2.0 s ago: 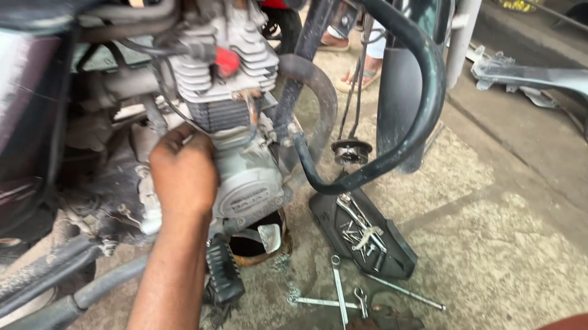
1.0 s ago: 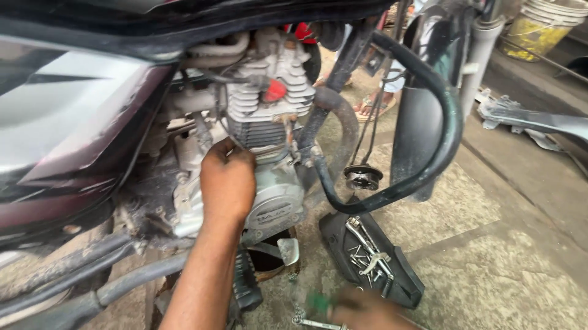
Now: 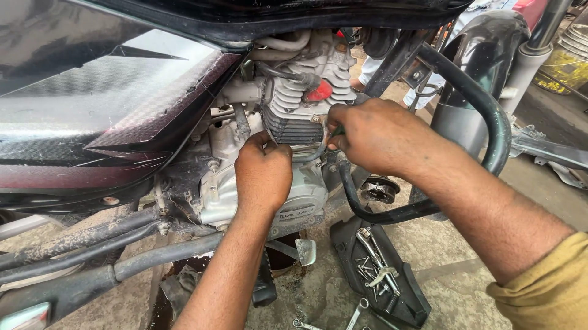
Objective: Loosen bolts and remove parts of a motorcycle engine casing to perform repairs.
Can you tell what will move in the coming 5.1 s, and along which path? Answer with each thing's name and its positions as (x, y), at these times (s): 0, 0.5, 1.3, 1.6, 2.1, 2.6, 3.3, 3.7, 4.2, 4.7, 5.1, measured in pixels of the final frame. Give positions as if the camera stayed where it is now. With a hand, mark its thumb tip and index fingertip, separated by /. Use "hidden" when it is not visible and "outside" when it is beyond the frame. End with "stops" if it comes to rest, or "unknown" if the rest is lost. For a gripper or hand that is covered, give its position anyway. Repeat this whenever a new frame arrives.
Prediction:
green-handled screwdriver: (336, 134) (323, 177) (316, 169) (317, 167) (314, 169) (326, 169) (345, 218) (342, 189) (337, 171) (340, 165) (338, 163)
left hand: (284, 150)/(267, 137) (284, 151)/(270, 139) (283, 150)/(282, 140) stops
right hand: (332, 146)/(338, 133) (308, 185)/(313, 173) (310, 185)/(308, 178) (305, 185)/(308, 178) (298, 198)/(303, 180) (310, 189)/(314, 174) (347, 227)/(346, 211) (335, 194)/(346, 181) (333, 179)/(340, 171) (332, 173)/(338, 166) (334, 172)/(338, 164)

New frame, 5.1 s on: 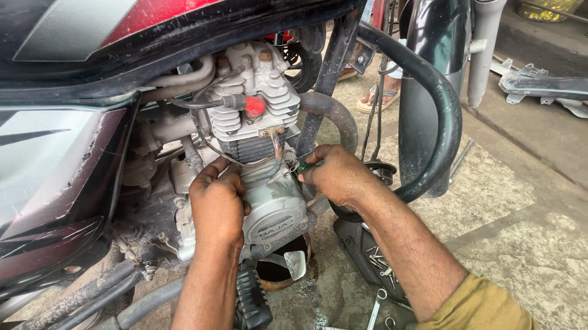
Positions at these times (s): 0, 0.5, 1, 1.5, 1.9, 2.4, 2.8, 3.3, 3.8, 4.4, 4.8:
green-handled screwdriver: (304, 167) (304, 165) (307, 167) (309, 168) (307, 160) (318, 158) (324, 153) (359, 236) (382, 290) hidden hidden
left hand: (240, 176)/(237, 160) (241, 174)/(237, 159) (242, 174)/(237, 159) (241, 175)/(237, 159) (240, 179)/(238, 158) (242, 176)/(238, 156) (242, 183)/(238, 154) (213, 174)/(210, 158) (193, 240)/(200, 236) (183, 237)/(203, 241) (185, 240)/(195, 255)
right hand: (301, 179)/(307, 167) (302, 176)/(307, 165) (299, 175)/(310, 167) (307, 178)/(316, 168) (309, 170)/(309, 157) (310, 158)/(317, 158) (309, 156)/(318, 156) (315, 179)/(329, 176) (386, 292)/(394, 283) (301, 231)/(324, 218) (294, 187)/(301, 195)

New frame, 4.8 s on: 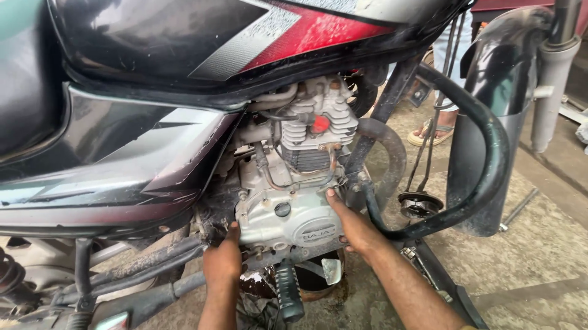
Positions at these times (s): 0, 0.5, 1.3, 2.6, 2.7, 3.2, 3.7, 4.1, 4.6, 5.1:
left hand: (233, 224)/(237, 240) (229, 226)/(229, 244) (227, 225)/(223, 242) (231, 226)/(228, 243) (231, 226)/(229, 242) (229, 224)/(230, 242) (230, 222)/(230, 239) (226, 220)/(233, 239) (225, 223)/(228, 240) (227, 228)/(228, 246)
right hand: (332, 195)/(335, 207) (333, 190)/(323, 218) (334, 192)/(326, 217) (336, 190)/(336, 190) (336, 191)/(337, 191) (320, 186)/(333, 188) (303, 212)/(340, 169) (304, 229)/(332, 167) (306, 227)/(331, 170) (296, 226)/(331, 172)

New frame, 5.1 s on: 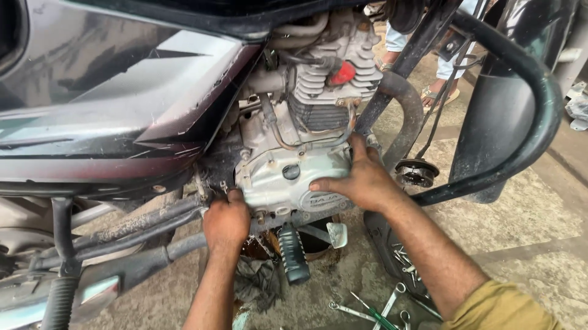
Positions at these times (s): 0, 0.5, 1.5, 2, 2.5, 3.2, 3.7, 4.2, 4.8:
steel T-handle socket wrench: hidden (285, 329) (285, 329) outside outside (316, 294) (320, 249) (324, 222) (322, 241)
left hand: (231, 187)/(231, 207) (230, 184)/(230, 203) (235, 184)/(236, 201) (239, 183)/(250, 205) (244, 186)/(240, 200) (244, 186)/(253, 204) (240, 185)/(251, 204) (234, 184)/(248, 204) (237, 183)/(253, 206)
right hand: (313, 187)/(352, 130) (309, 193)/(353, 128) outside outside outside (369, 286)/(360, 266) (365, 252)/(351, 231) (362, 235)/(344, 216) (358, 248)/(357, 232)

